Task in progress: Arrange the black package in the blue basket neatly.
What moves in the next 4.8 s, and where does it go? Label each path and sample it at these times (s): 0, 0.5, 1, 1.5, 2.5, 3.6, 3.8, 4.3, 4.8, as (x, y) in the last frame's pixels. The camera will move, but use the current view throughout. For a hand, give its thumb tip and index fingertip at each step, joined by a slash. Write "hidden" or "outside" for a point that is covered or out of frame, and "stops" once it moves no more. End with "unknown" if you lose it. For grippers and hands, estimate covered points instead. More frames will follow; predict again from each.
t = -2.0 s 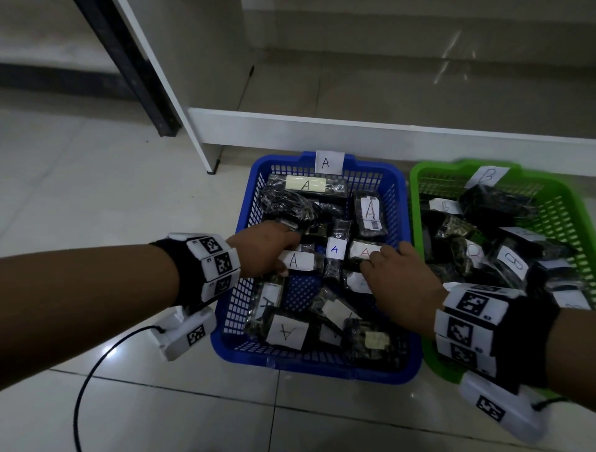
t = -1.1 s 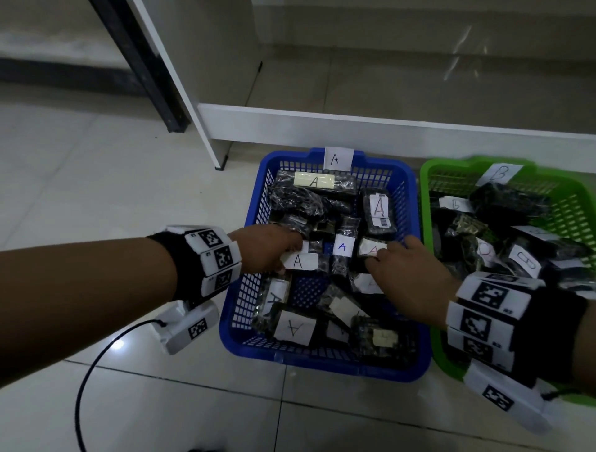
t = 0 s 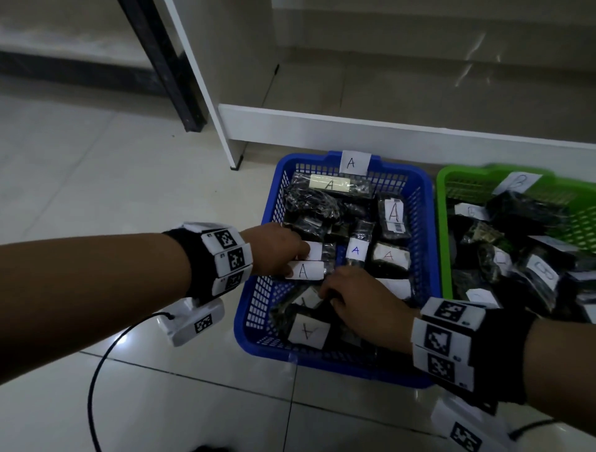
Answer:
slim black package with white A label: (306, 270) (311, 270) (309, 268) (333, 258) (380, 270) (383, 250) (379, 254) (349, 251) (307, 253)
shiny greenish-black package with A label: (298, 303) (298, 303) (298, 303) (298, 303) (304, 302) (319, 284) (319, 284) (324, 282) (328, 287)
left hand: (294, 272)/(304, 257) (296, 270)/(307, 255) (299, 271)/(307, 257) (326, 248)/(321, 229) (306, 298)/(333, 286) (303, 276)/(308, 265) (301, 277)/(314, 264) (309, 292)/(323, 263) (294, 322)/(312, 303)
right hand: (332, 291)/(316, 288) (319, 303)/(321, 290) (310, 291)/(302, 269) (351, 261)/(345, 238) (386, 271)/(386, 258) (388, 258)/(387, 241) (386, 257)/(379, 238) (364, 247)/(361, 240) (335, 264)/(322, 244)

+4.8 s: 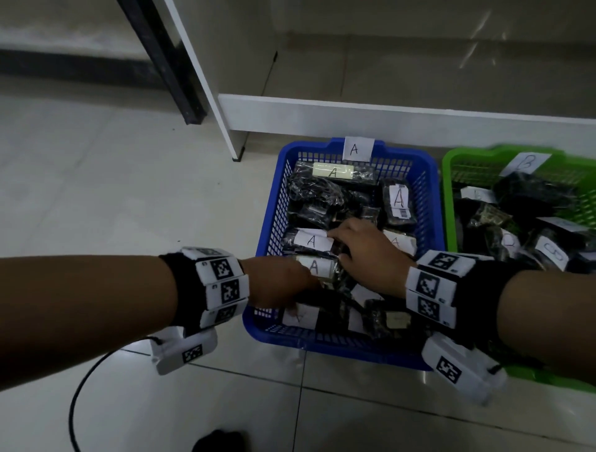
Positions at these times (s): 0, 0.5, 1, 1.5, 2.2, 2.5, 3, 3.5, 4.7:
slim black package with white A label: (312, 241) (327, 244) stops
small black package with square A label: (301, 316) (298, 318) (334, 309) (310, 313) stops
long black package with wide A label: (363, 295) (363, 295) (363, 295) (363, 295) (366, 304) (328, 270) (328, 266) hidden (339, 289)
black package with large A label: (356, 321) (356, 321) (356, 321) (356, 321) (356, 321) (356, 321) (356, 321) (356, 321) (351, 278)
black package with small yellow sticker: (394, 321) (403, 321) (406, 259) (400, 253) (416, 254) (414, 255) (413, 254) (412, 253) (416, 231)
left hand: (301, 310)/(319, 291) (306, 320)/(337, 300) (336, 291)/(343, 282) (301, 294)/(310, 286) (333, 305)/(364, 273) (308, 260)/(334, 230) (342, 271)/(354, 248) (363, 312)/(381, 295) (336, 281)/(354, 260)
right hand: (341, 251)/(327, 232) (399, 343)/(371, 307) (411, 243)/(389, 233) (404, 240)/(391, 232) (410, 242)/(413, 231) (406, 241)/(411, 228) (406, 241)/(410, 229) (408, 241)/(413, 228) (422, 212)/(420, 213)

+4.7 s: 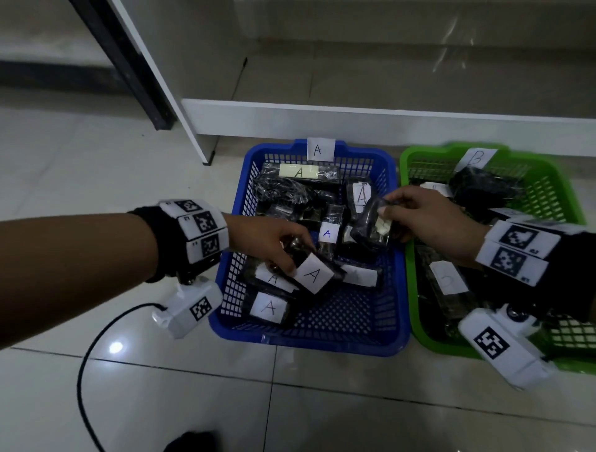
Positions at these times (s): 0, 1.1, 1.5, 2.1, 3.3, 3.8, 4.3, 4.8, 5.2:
long black package with wide A label: (274, 278) (274, 278) hidden hidden hidden hidden hidden (282, 274) (289, 257)
black package with large A label: (313, 272) (276, 296) (274, 276) hidden hidden (282, 277) (306, 257) (347, 316) (346, 312)
black package with small yellow sticker: (374, 225) (344, 267) (346, 304) (374, 216) (355, 255) (351, 258) stops
black package with faint A label: (359, 276) (359, 276) (359, 276) (364, 274) (339, 284) (333, 282) stops
left hand: (298, 276)/(317, 255) (259, 290)/(277, 274) (251, 277)/(283, 252) (327, 278)/(337, 266) (328, 271)/(324, 267) (281, 302)/(296, 260) (297, 283)/(313, 237) (263, 281)/(280, 251) (270, 258)/(272, 244)
right hand: (377, 207)/(376, 207) (352, 254)/(372, 258) (354, 298)/(345, 273) (381, 210)/(389, 212) (393, 303)/(386, 290) (355, 283)/(364, 287) (316, 248)/(313, 216) (351, 318)/(345, 294) (353, 299)/(344, 281)

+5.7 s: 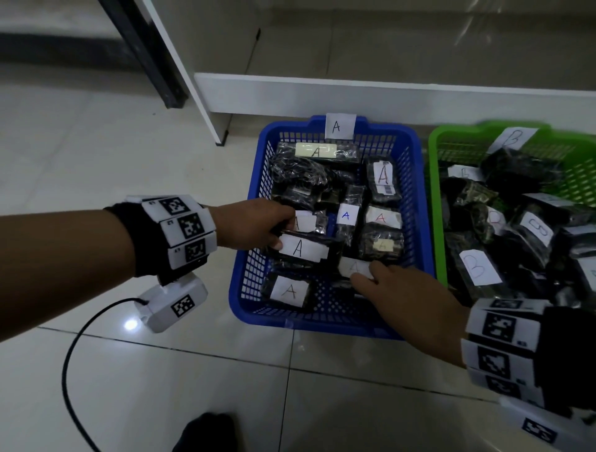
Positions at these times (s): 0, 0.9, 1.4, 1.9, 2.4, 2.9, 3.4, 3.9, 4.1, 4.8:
long black package with wide A label: (305, 248) (301, 253) (314, 232) (320, 233) (355, 299) (356, 293) (310, 241) stops
black package with large A label: (352, 291) (364, 294) (362, 305) (364, 295) (412, 195) (399, 219) (377, 191) (361, 219) (359, 219) (364, 206)
black package with faint A label: (355, 268) (355, 268) (355, 268) (355, 268) (355, 268) (355, 268) (355, 268) (356, 275) (356, 278) (357, 285)
left hand: (284, 244)/(286, 231) (279, 245)/(283, 233) (294, 234)/(295, 219) (299, 234)/(300, 220) (328, 297)/(321, 280) (326, 288)/(325, 274) (286, 229)/(295, 210) (357, 301)/(371, 296) (350, 302)/(369, 303) (343, 277)/(358, 261)
right hand: (406, 327)/(366, 292) (384, 285)/(354, 259) (370, 307)/(362, 296) (376, 294)/(365, 269) (427, 196)/(422, 194) (408, 213)/(399, 186) (387, 232)/(378, 208) (394, 267)/(402, 239) (384, 255)/(387, 227) (403, 244)/(408, 233)

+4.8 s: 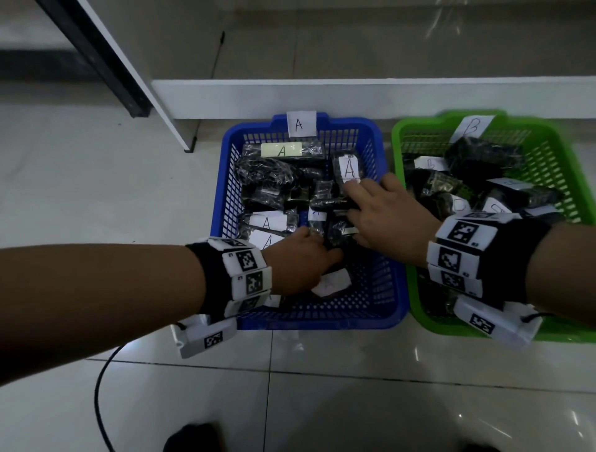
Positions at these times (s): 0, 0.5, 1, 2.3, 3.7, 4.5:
long black package with wide A label: (264, 240) (264, 240) (264, 240) (289, 248) (342, 294) (331, 294)
black package with large A label: (332, 203) (345, 186) (335, 202) (347, 210) (354, 213) (348, 215)
black package with faint A label: (332, 282) (330, 274) (332, 272) (330, 265) stops
left hand: (318, 275)/(332, 258) (321, 262)/(326, 252) (324, 282)/(314, 262) (274, 266)/(279, 233) (333, 314)/(348, 297) (319, 263)/(319, 252)
right hand: (374, 238)/(377, 227) (366, 214)/(359, 207) (375, 255)/(358, 228) (365, 235)/(357, 227) (361, 220)/(356, 191) (365, 254)/(350, 234)

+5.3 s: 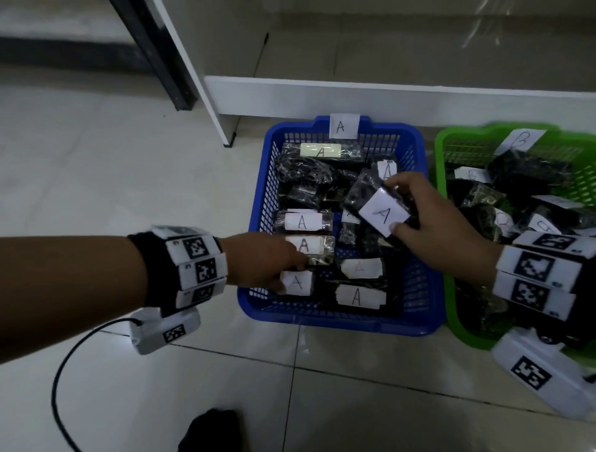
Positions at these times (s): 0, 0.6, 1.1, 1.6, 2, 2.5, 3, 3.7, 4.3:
black package with large A label: (381, 209) (361, 284) (357, 282) (361, 284) (360, 287) (367, 291) stops
crinkled black plastic package: (305, 171) (305, 171) (305, 171) (305, 171) (305, 171) (305, 171) (326, 146) (367, 190) (312, 206)
left hand: (287, 287)/(303, 268) (289, 245)/(298, 233) (294, 239)/(305, 212) (295, 263)/(309, 235) (286, 267)/(294, 252) (309, 263)/(305, 235) (316, 160)/(311, 136) (349, 193)/(351, 185) (282, 189)/(304, 162)
right hand: (390, 222)/(383, 184) (390, 299)/(377, 282) (377, 284)/(355, 273) (386, 306)/(369, 292) (381, 311)/(374, 287) (372, 301)/(363, 275) (383, 282)/(374, 281) (364, 170)/(402, 134) (315, 225)/(303, 185)

